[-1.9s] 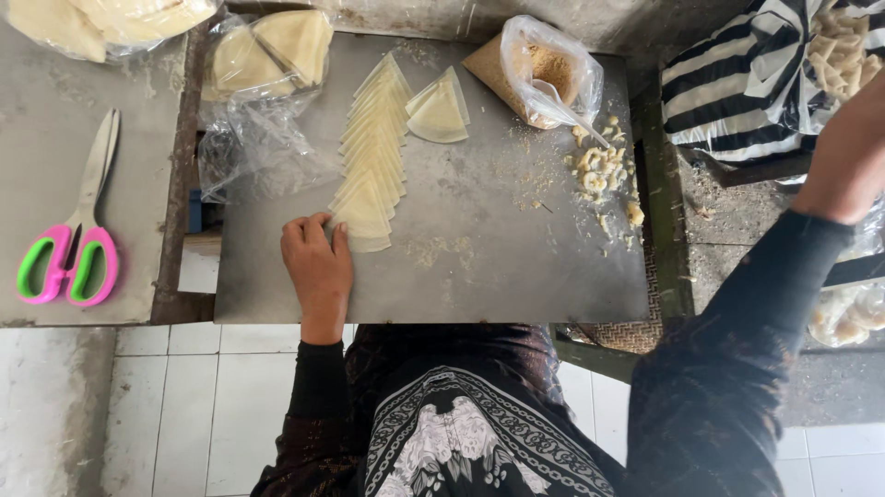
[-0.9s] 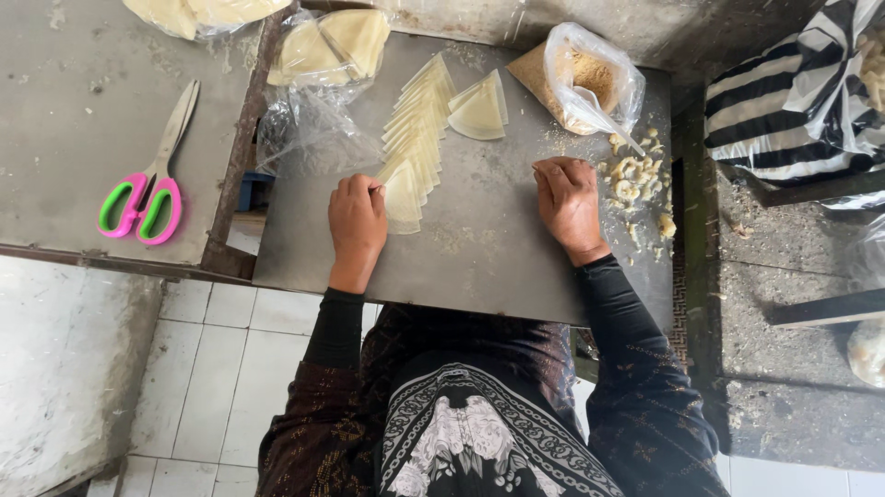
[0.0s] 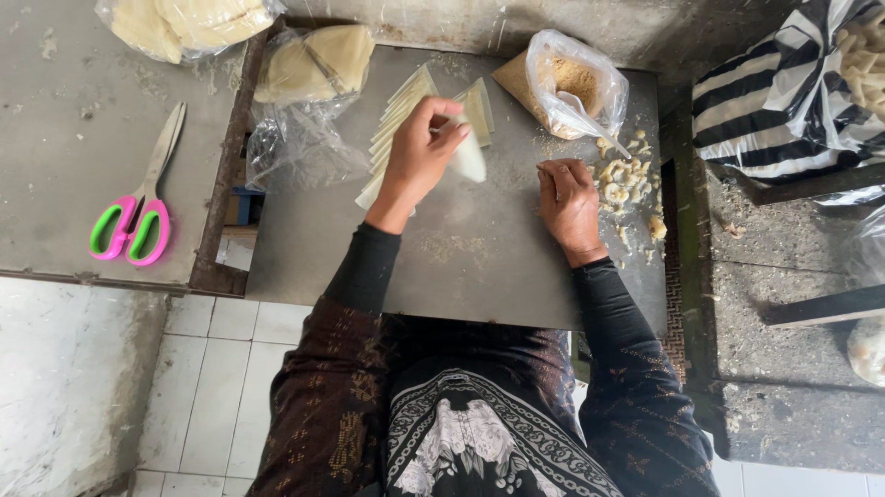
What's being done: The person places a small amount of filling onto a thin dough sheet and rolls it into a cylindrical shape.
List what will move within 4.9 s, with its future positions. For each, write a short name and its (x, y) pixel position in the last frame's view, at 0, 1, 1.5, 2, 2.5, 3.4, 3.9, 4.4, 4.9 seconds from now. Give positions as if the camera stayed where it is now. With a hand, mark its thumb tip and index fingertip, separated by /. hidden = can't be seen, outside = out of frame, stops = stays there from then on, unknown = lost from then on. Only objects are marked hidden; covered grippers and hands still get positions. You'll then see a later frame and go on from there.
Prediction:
white plastic spoon: (595, 126) (595, 126) (595, 126) (595, 126) (595, 126) (592, 102) (596, 109) (581, 143) (489, 218)
thin triangular dough sheet: (466, 152) (463, 157) (515, 131) (471, 187) (468, 209) (466, 214) stops
left hand: (464, 130)/(456, 113) (455, 147)/(442, 125) (450, 145)/(447, 132) (446, 176)/(449, 176) (450, 210)/(443, 200) (452, 212)/(444, 199) (452, 218)/(441, 200) (441, 215)/(433, 203) (439, 216)/(432, 205)
right hand: (543, 171)/(543, 166) (470, 157)/(475, 148) (539, 124)/(536, 123) (472, 223)/(461, 209) (557, 148)/(562, 147) (610, 124)/(611, 116) (624, 123)/(624, 123) (605, 168)/(602, 166) (520, 225)/(519, 222)

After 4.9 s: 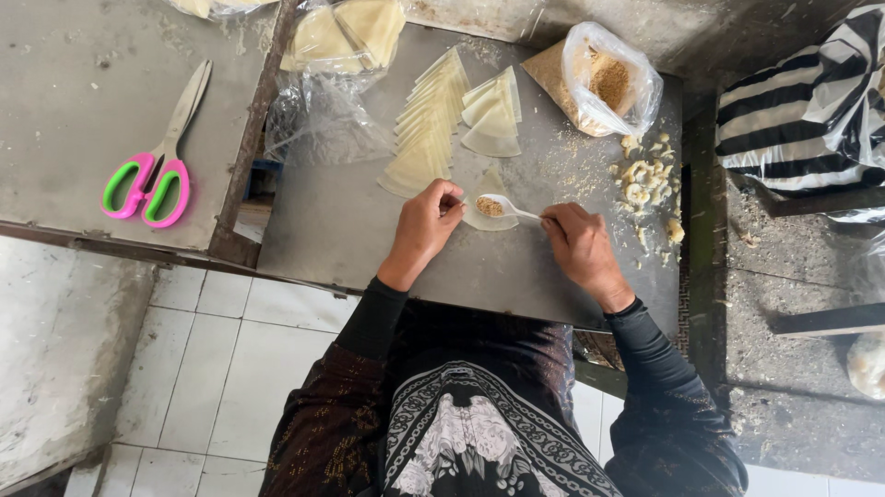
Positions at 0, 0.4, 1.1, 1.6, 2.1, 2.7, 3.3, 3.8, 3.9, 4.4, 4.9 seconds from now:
white plastic spoon: (516, 211) (514, 208) (519, 207) (523, 203) (624, 104) (521, 137) (524, 138) (638, 116) (629, 119) (630, 128) (630, 128)
right hand: (547, 221)/(545, 217) (546, 218)/(545, 214) (551, 216)/(550, 212) (556, 214)/(555, 209) (653, 126)/(650, 124) (551, 150)/(553, 144) (561, 157)/(550, 141) (681, 146)/(668, 126) (658, 149)/(649, 119) (520, 222)/(513, 209) (521, 227)/(512, 212)

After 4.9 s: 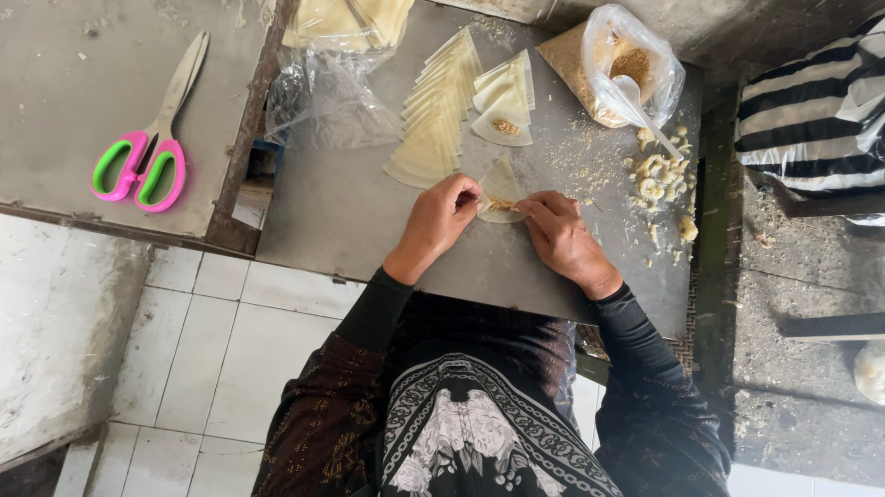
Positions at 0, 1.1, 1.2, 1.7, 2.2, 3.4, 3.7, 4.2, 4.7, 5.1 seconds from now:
left hand: (480, 202)/(476, 191) (487, 206)/(487, 194) (486, 206)/(488, 195) (488, 211)/(492, 198) (493, 206)/(491, 198) (495, 207)/(493, 198) (496, 200)/(492, 195) (494, 195)/(492, 190) (498, 190)/(491, 185) (497, 188)/(494, 182)
right hand: (529, 221)/(521, 206) (511, 212)/(509, 197) (515, 211)/(509, 199) (508, 222)/(506, 202) (506, 217)/(504, 197) (506, 208)/(506, 198) (508, 211)/(511, 196) (509, 206)/(511, 194) (512, 200)/(515, 187) (518, 192)/(518, 176)

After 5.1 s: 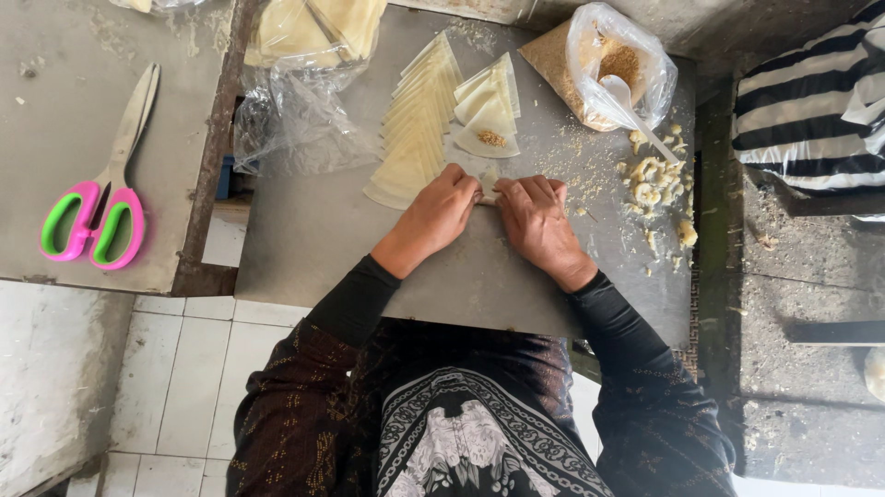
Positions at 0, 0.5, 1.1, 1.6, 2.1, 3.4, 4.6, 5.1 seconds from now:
white plastic spoon: (639, 121) (639, 121) (639, 121) (639, 121) (639, 121) (639, 121) (639, 114) (626, 108)
thin triangular dough sheet: (489, 134) (489, 134) (489, 134) (489, 134) (489, 134) (489, 130) (485, 209) (482, 211)
left hand: (477, 198)/(473, 192) (480, 193)/(475, 188) (479, 215)/(472, 211) (476, 191)/(479, 178) (460, 163)/(456, 156) (466, 137)/(460, 131) (461, 210)/(457, 205) (456, 211)/(456, 202)
right hand: (499, 203)/(498, 187) (501, 200)/(499, 185) (508, 235)/(498, 214) (519, 194)/(498, 154) (503, 188)/(503, 174) (520, 157)/(511, 143) (654, 127)/(665, 117) (639, 129)/(638, 119)

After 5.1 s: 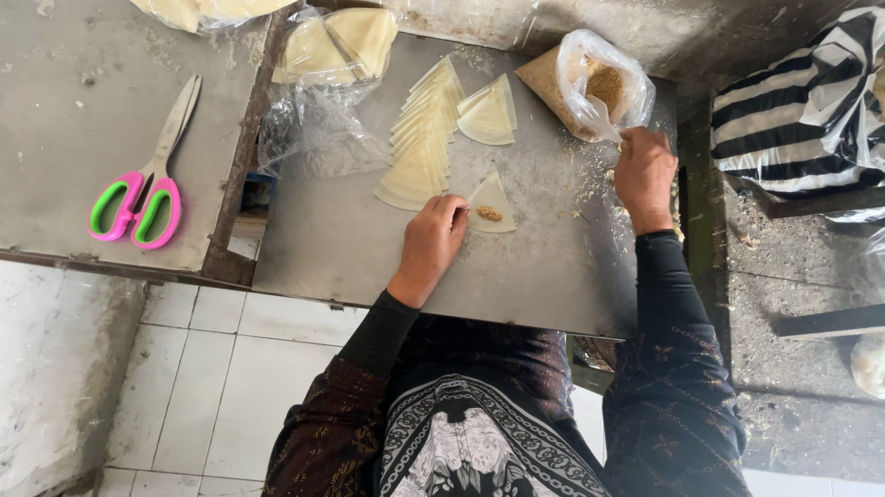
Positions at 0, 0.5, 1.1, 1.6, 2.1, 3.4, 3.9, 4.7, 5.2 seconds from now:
white plastic spoon: (613, 121) (642, 122) (514, 201) (515, 203) (525, 128) (780, 93) (610, 129) (621, 128) (621, 128)
right hand: (627, 142)/(625, 133) (668, 142)/(663, 135) (545, 214)/(540, 205) (545, 213)/(539, 207) (553, 143)/(548, 138) (795, 139)/(779, 133) (611, 141)/(608, 128) (511, 220)/(500, 208) (491, 225)/(490, 212)

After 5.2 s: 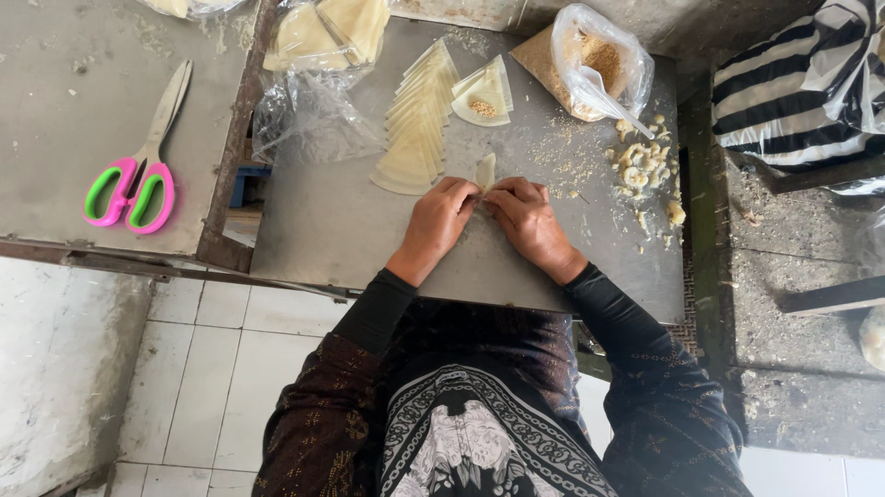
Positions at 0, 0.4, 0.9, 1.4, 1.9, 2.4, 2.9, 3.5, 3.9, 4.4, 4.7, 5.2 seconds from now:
left hand: (473, 201)/(475, 191) (476, 215)/(476, 199) (481, 216)/(477, 202) (484, 216)/(480, 198) (482, 209)/(483, 201) (481, 198)/(479, 185) (485, 204)/(481, 197) (484, 201)/(480, 195) (484, 193)/(479, 189) stops
right hand: (490, 209)/(488, 196) (493, 220)/(493, 198) (500, 216)/(494, 198) (501, 208)/(497, 192) (499, 209)/(495, 197) (502, 201)/(501, 185) (495, 209)/(497, 194) (494, 208)/(498, 194) (500, 201)/(497, 188) stops

